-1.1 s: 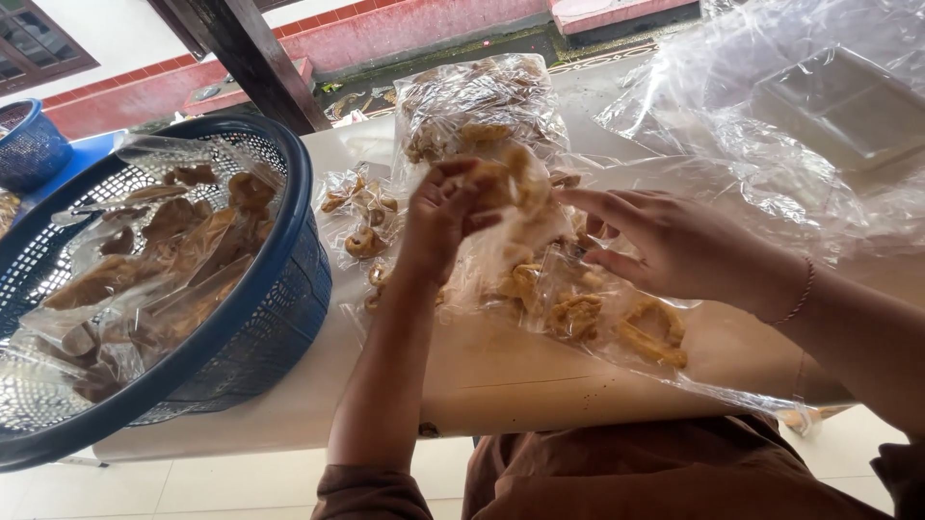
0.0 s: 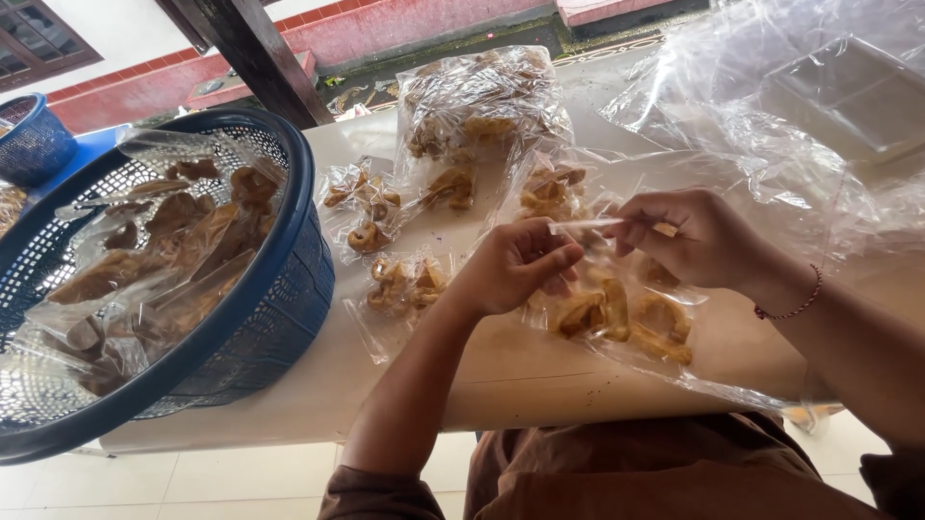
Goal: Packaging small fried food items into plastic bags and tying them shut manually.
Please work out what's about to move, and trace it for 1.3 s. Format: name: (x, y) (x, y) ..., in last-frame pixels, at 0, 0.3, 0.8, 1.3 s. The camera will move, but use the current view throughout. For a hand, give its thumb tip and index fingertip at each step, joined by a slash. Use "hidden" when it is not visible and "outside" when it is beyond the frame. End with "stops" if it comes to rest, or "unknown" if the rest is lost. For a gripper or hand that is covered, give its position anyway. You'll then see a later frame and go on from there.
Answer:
left hand: (570, 250)/(574, 254) (574, 236)/(576, 235) (573, 233)/(574, 224) (561, 231)/(569, 226)

